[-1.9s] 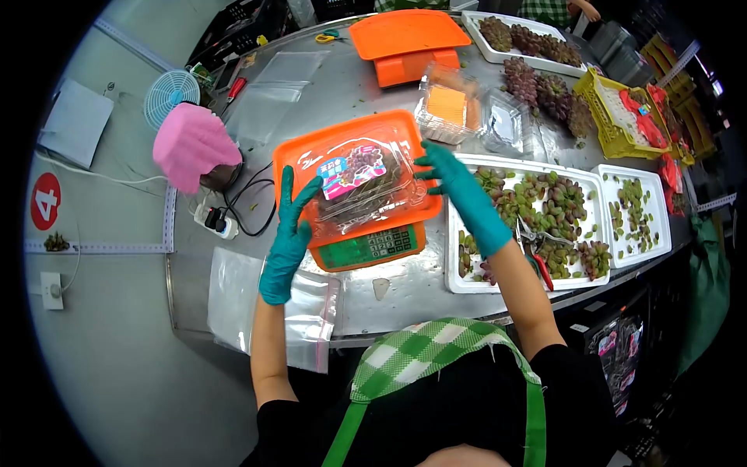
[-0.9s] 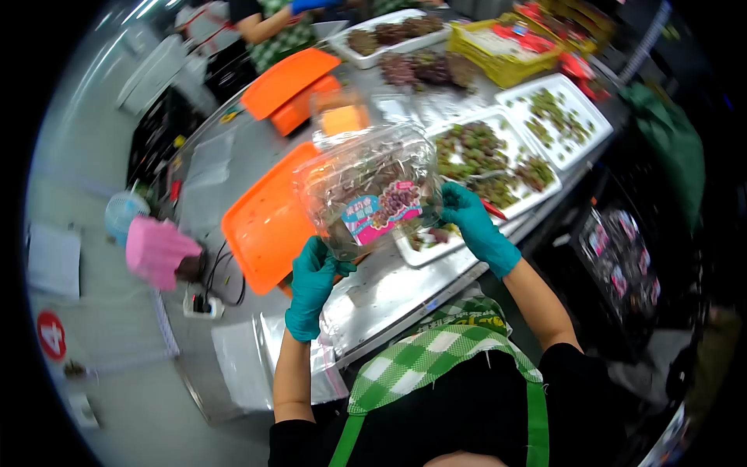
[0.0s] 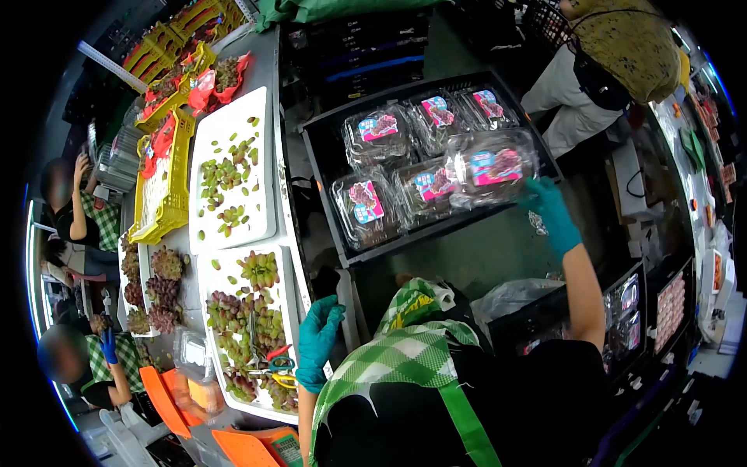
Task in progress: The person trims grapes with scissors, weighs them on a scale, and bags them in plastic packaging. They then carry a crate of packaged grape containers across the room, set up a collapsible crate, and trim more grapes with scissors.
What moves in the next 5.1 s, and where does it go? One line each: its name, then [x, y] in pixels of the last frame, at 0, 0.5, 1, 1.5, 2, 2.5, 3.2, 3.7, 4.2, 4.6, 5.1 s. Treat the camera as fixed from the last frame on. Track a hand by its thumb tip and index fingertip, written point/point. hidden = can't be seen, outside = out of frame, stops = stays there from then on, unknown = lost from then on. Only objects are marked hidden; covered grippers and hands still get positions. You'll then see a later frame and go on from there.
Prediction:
clear grape clamshell with pink label: [493, 168] [495, 167] [496, 171] [491, 179] [503, 170] [526, 111] [532, 51] [542, 52] [557, 28] [534, 8] outside
black crate of packaged grapes: [426, 163] [427, 166] [427, 166] [418, 179] [425, 174] [451, 135] [478, 63] [496, 51] [517, 21] outside outside
left hand: [338, 313]/[336, 300] [349, 272]/[347, 263] [328, 178]/[312, 181] [320, 185]/[311, 194] [335, 203]/[333, 212] [403, 156]/[402, 158] [436, 51]/[440, 54] [449, 36]/[448, 41] [474, 5]/[474, 6] outside outside
right hand: [527, 182]/[526, 179] [525, 179]/[536, 180] [531, 127]/[537, 114] [517, 118]/[515, 122] [524, 100]/[526, 106] [519, 64]/[520, 69] [528, 17]/[532, 22] [545, 26]/[547, 28] [560, 8]/[563, 10] outside outside

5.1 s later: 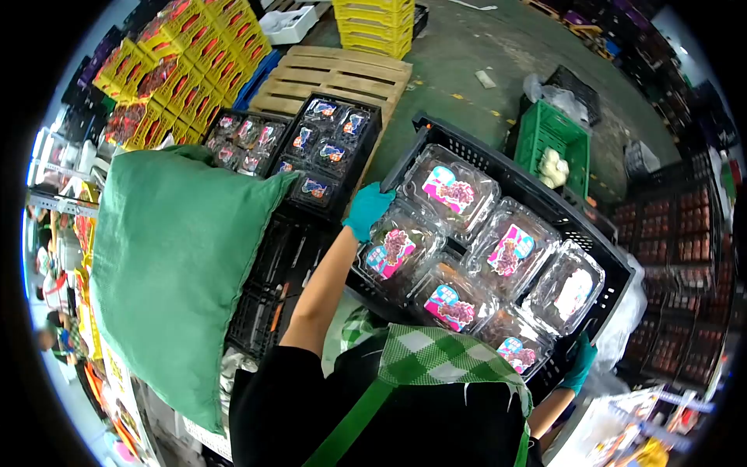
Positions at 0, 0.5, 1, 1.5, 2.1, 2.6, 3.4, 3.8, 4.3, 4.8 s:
clear grape clamshell with pink label: [512, 346] [530, 149] [466, 20] outside outside outside outside outside outside outside
black crate of packaged grapes: [484, 269] [467, 112] [407, 20] outside outside outside outside outside outside outside
left hand: [394, 191]/[383, 192] [369, 93]/[361, 101] [327, 38]/[324, 44] [308, 35]/[308, 42] [307, 6]/[305, 11] outside/[301, 6] [304, 1]/[300, 10] outside outside outside
right hand: [584, 331]/[580, 340] [574, 136]/[576, 142] [500, 3]/[504, 9] outside outside outside outside outside outside outside

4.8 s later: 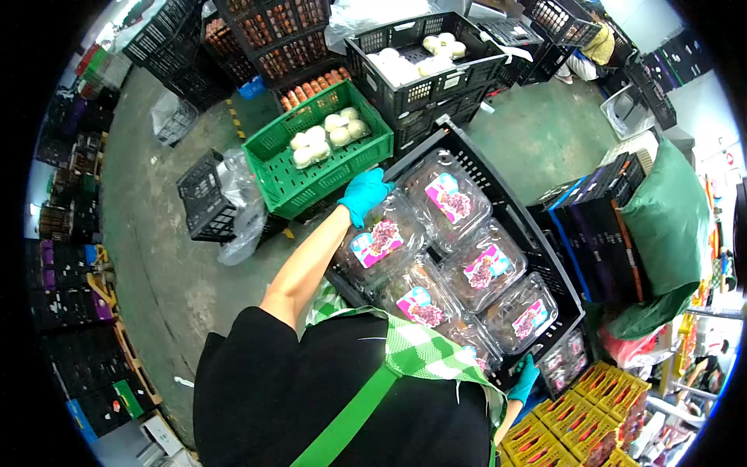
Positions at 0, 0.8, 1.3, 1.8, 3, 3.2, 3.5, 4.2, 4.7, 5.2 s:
clear grape clamshell with pink label: [470, 348] [362, 249] [352, 231] [330, 214] [304, 280] [293, 301] [300, 336] [300, 322] [305, 317] [304, 316]
black crate of packaged grapes: [458, 269] [341, 185] [333, 176] [310, 167] [343, 229] [342, 258] [353, 309] [363, 312] stops
left hand: [393, 184]/[382, 177] [274, 131]/[272, 133] [274, 130]/[270, 132] [253, 133]/[250, 136] [342, 135]/[337, 135] [368, 168]/[362, 168] [402, 224]/[402, 218] [428, 251]/[429, 246] [434, 246]/[436, 241] [436, 262]/[439, 256]
right hand: [529, 354]/[524, 359] [453, 257]/[448, 263] [435, 239]/[430, 246] [418, 220]/[415, 226] [351, 324]/[348, 326] [327, 355]/[326, 356] [318, 389]/[315, 388] [299, 377]/[296, 374] [303, 376]/[299, 372] [296, 369]/[292, 365]

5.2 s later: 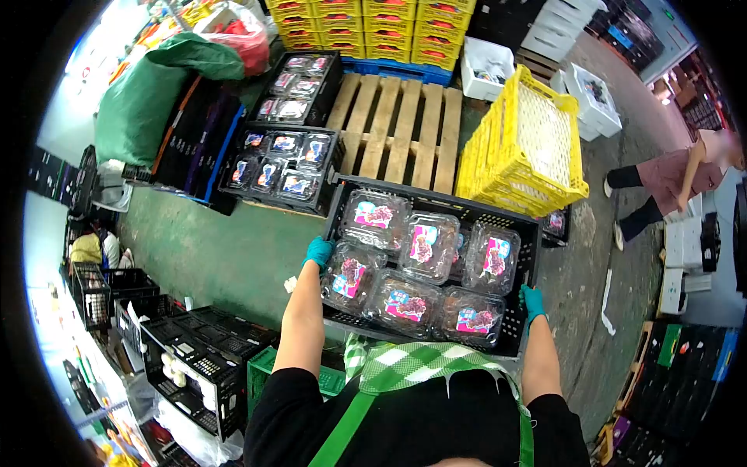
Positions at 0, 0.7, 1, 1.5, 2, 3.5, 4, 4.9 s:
clear grape clamshell with pink label: [470, 318] [462, 295] [390, 273] [340, 226] [351, 195] [530, 315] [596, 322] [664, 248]
black crate of packaged grapes: [426, 269] [404, 256] [330, 240] [288, 211] [309, 177] [503, 260] [578, 276] [644, 221]
left hand: [333, 240]/[327, 241] [304, 254]/[299, 257] [253, 248]/[254, 252] [225, 242]/[227, 246] [243, 198]/[241, 202] [417, 197]/[410, 202] [503, 249]/[498, 252] [598, 227]/[594, 228]
right hand: [523, 285]/[522, 291] [506, 251]/[506, 257] [444, 225]/[446, 231] [381, 180]/[384, 181] [395, 173]/[397, 178] [553, 309]/[551, 310] [617, 321]/[615, 325] [678, 223]/[678, 229]

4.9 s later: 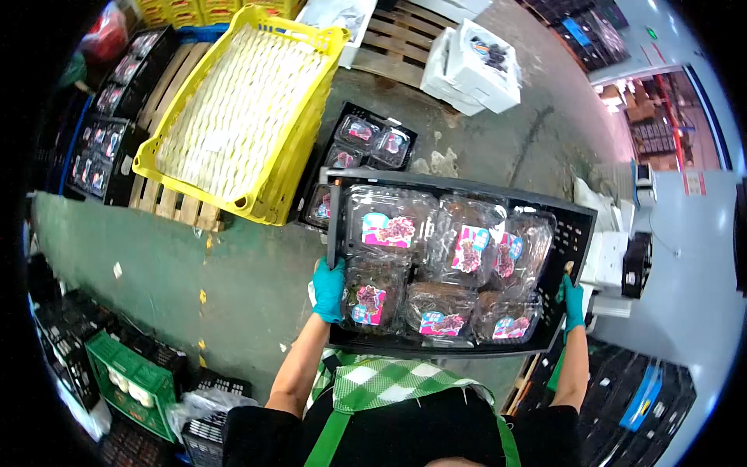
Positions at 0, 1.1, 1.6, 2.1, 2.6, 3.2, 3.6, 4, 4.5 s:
clear grape clamshell with pink label: [508, 319] [401, 136] [405, 137] hidden hidden hidden hidden hidden hidden
black crate of packaged grapes: [449, 269] [365, 170] [367, 169] [341, 185] [341, 185] hidden hidden hidden hidden
left hand: [341, 260]/[338, 260] [339, 232]/[345, 233] [350, 236]/[350, 244] [302, 359]/[299, 357] [250, 349]/[247, 349] [146, 359]/[149, 360] [70, 319]/[72, 321] unknown
right hand: [566, 271]/[563, 281] [392, 98]/[397, 99] [395, 114]/[399, 97] [214, 238]/[195, 205] [216, 207]/[204, 191] [104, 220]/[111, 213] [57, 217]/[61, 216] unknown

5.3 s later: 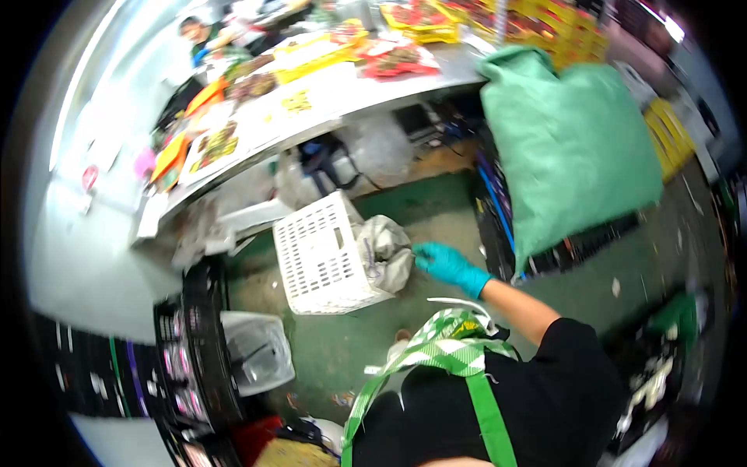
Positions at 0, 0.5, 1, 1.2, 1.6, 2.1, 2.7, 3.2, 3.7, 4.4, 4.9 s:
large green woven sack: [566, 146] [568, 146] [618, 166] [655, 192] [689, 213] [671, 189] [599, 188] stops
empty black collapsible crate: [551, 191] [551, 191] [551, 191] [545, 178] [552, 190] [518, 161] [387, 236] [357, 257] [357, 249] [345, 241] [338, 242]
left hand: [368, 405]/[367, 408] [357, 260]/[357, 262] [530, 164]/[527, 162] [549, 156]/[557, 144] [570, 161]/[582, 160] [535, 137]/[544, 127] [369, 226]/[380, 208] [348, 244]/[355, 228] [330, 236]/[340, 226] [288, 242]/[287, 239] [261, 246]/[261, 245]
right hand: [418, 260]/[417, 247] [526, 100]/[556, 64] [668, 90]/[671, 82] [708, 116]/[709, 101] unknown

